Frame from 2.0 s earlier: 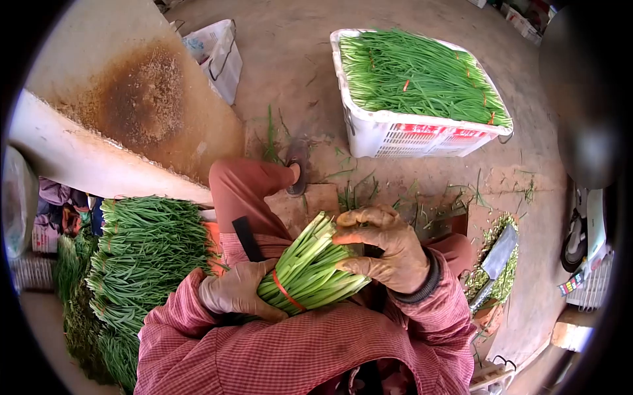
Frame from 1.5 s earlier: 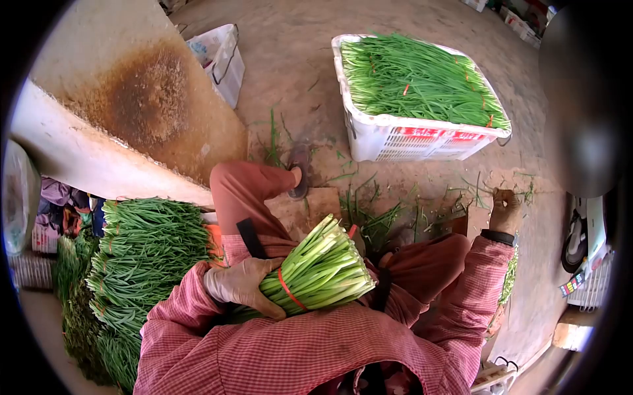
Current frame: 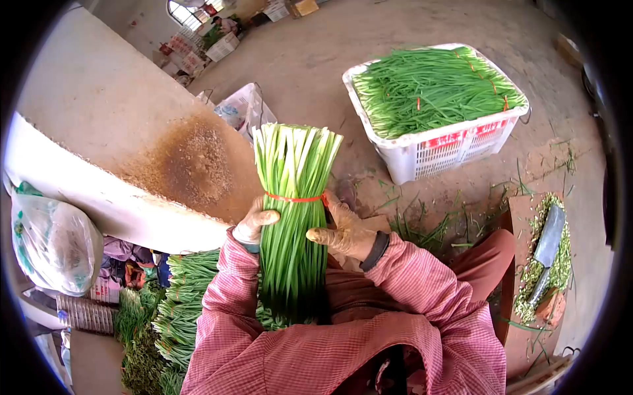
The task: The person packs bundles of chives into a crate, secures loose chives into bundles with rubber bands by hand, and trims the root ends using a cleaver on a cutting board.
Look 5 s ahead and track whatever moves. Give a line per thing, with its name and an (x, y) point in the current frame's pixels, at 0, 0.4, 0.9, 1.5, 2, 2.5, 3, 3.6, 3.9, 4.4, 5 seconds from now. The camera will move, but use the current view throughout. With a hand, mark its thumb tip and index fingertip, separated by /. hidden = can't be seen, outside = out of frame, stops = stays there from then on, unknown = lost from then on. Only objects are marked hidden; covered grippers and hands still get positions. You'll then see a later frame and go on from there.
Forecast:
chive bundle with red tie: (294, 225) (334, 195) (450, 67) (422, 94) (423, 108) (432, 111) (447, 107) (444, 112) (446, 114) (451, 106) (454, 107)
left hand: (275, 215)/(298, 189) (344, 169)/(334, 134) (390, 259)/(390, 235) (406, 264)/(406, 254) (401, 133)/(389, 112) (408, 138)/(388, 118) (418, 132)/(400, 108) (417, 134)/(402, 112) (418, 134)/(401, 104) (427, 126)/(412, 81) (461, 135)/(451, 87)
right hand: (311, 240)/(312, 181) (321, 201)/(339, 158) (458, 46)/(453, 26) (424, 116)/(407, 88) (419, 130)/(405, 109) (423, 132)/(405, 110) (423, 122)/(412, 98) (472, 101)/(477, 99) (506, 113)/(516, 106) (471, 123)/(485, 129) (496, 122)/(505, 122)

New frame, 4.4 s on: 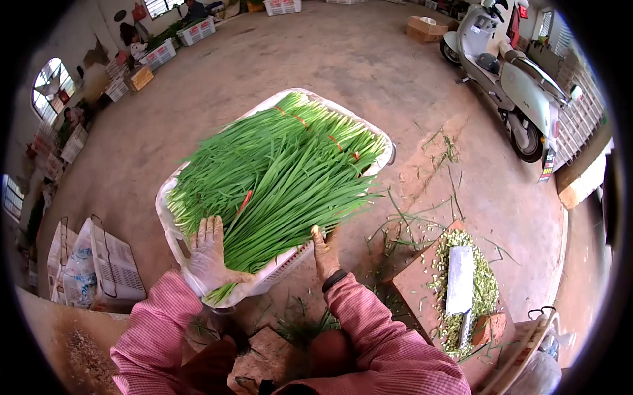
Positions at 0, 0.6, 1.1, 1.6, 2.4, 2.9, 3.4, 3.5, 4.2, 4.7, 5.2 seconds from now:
chive bundle with red tie: (275, 229) (280, 222) (278, 205) (267, 215) (285, 212) (283, 208) hidden hidden hidden hidden hidden
left hand: (251, 280)/(214, 216) (303, 252)/(271, 191) (306, 227)/(268, 176) (303, 224)/(281, 187) (250, 256)/(216, 236) (244, 265)/(215, 245) outside outside unknown
right hand: (311, 230)/(336, 215) (348, 211)/(360, 203) (333, 239)/(356, 228) (294, 177)/(329, 158) (277, 187)/(273, 176) (285, 178)/(281, 163) (138, 340)/(126, 328) (140, 343)/(128, 338) (159, 386)/(143, 369) (134, 394)/(111, 383) unknown

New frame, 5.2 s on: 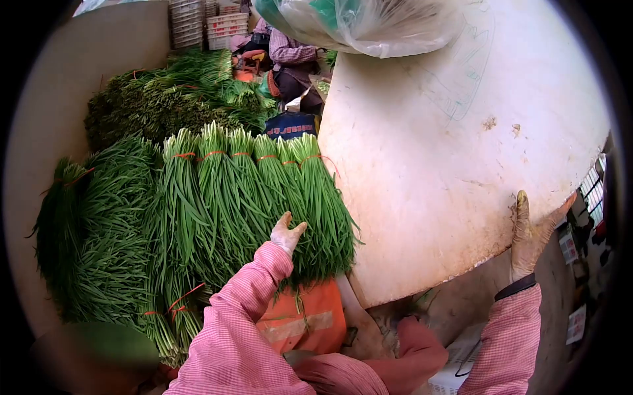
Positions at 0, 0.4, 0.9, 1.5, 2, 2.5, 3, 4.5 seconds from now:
chive bundle with red tie: (321, 197) (320, 192) (317, 192) (310, 225) (321, 321) (456, 365) hidden outside
left hand: (304, 224)/(286, 212) (335, 199)/(305, 197) (313, 196)/(299, 191) (299, 243)/(303, 243) (297, 335)/(308, 323) outside/(401, 391) outside unknown
right hand: (526, 196)/(566, 187) (530, 196)/(562, 193) (534, 202)/(563, 200) (528, 197)/(562, 193) (466, 287)/(503, 268) (503, 379)/(501, 352) unknown

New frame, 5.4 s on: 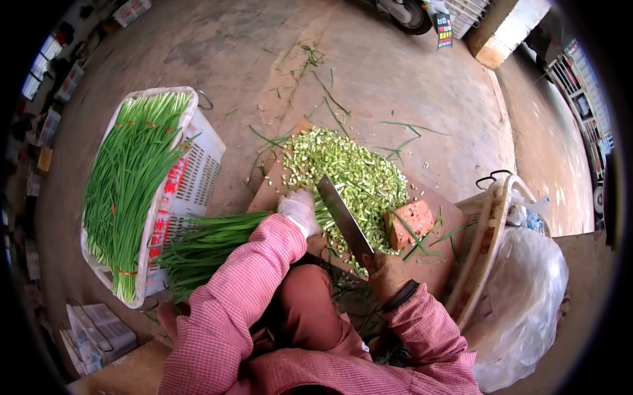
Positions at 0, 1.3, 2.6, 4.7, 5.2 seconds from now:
chive bundle with red tie: (242, 235) (168, 371) hidden hidden hidden
steel cleaver: (345, 222) (323, 203) stops
left hand: (316, 227)/(304, 194) (190, 392)/(89, 326) unknown
right hand: (362, 255)/(367, 259) (184, 390)/(148, 327) (196, 379)/(194, 376) (219, 283)/(206, 270) outside

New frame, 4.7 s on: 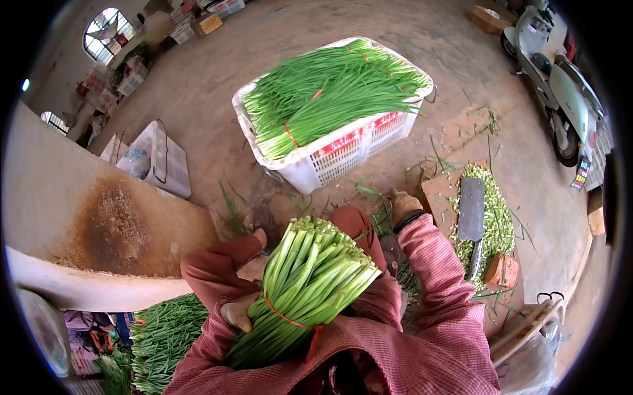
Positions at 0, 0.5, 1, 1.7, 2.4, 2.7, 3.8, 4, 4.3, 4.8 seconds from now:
chive bundle with red tie: hidden hidden (251, 280) (258, 182) (196, 269) (230, 288) (237, 276) (238, 277) (236, 283) (240, 289)
right hand: (391, 204)/(389, 187) (350, 252)/(348, 230) (358, 202)/(355, 167) (275, 230)/(259, 168) (216, 252)/(211, 248) (298, 235)/(298, 233) (263, 204)/(264, 192) (270, 182)/(268, 179) (256, 182)/(256, 186) (241, 240)/(216, 225)

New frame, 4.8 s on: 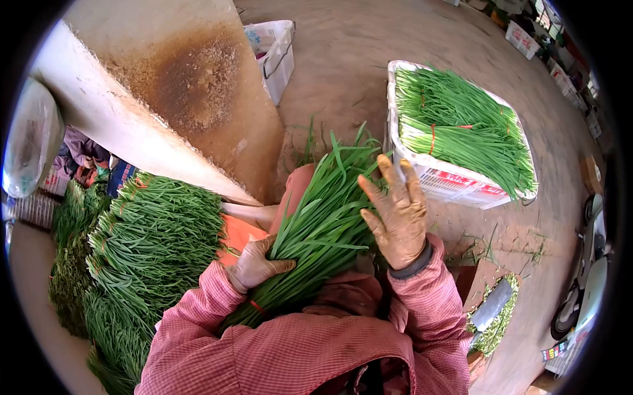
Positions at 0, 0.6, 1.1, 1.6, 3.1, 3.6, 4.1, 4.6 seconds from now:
chive bundle with red tie: (312, 242) (306, 250) (290, 238) (305, 235) (302, 240) (310, 241) (330, 177) (313, 173)
left hand: (293, 265)/(292, 242) (293, 269)/(292, 242) (264, 241)/(274, 237) (273, 243)/(281, 236) (270, 245)/(282, 246) (281, 256)/(288, 247) (312, 183)/(306, 155) (291, 174)/(310, 174)
right hand: (375, 206)/(373, 176) (323, 171)/(315, 166) (423, 192)/(441, 168) (334, 241)/(334, 224) (333, 205)/(338, 184) (362, 178)/(364, 168) (315, 239)/(300, 222) (309, 231)/(294, 205)

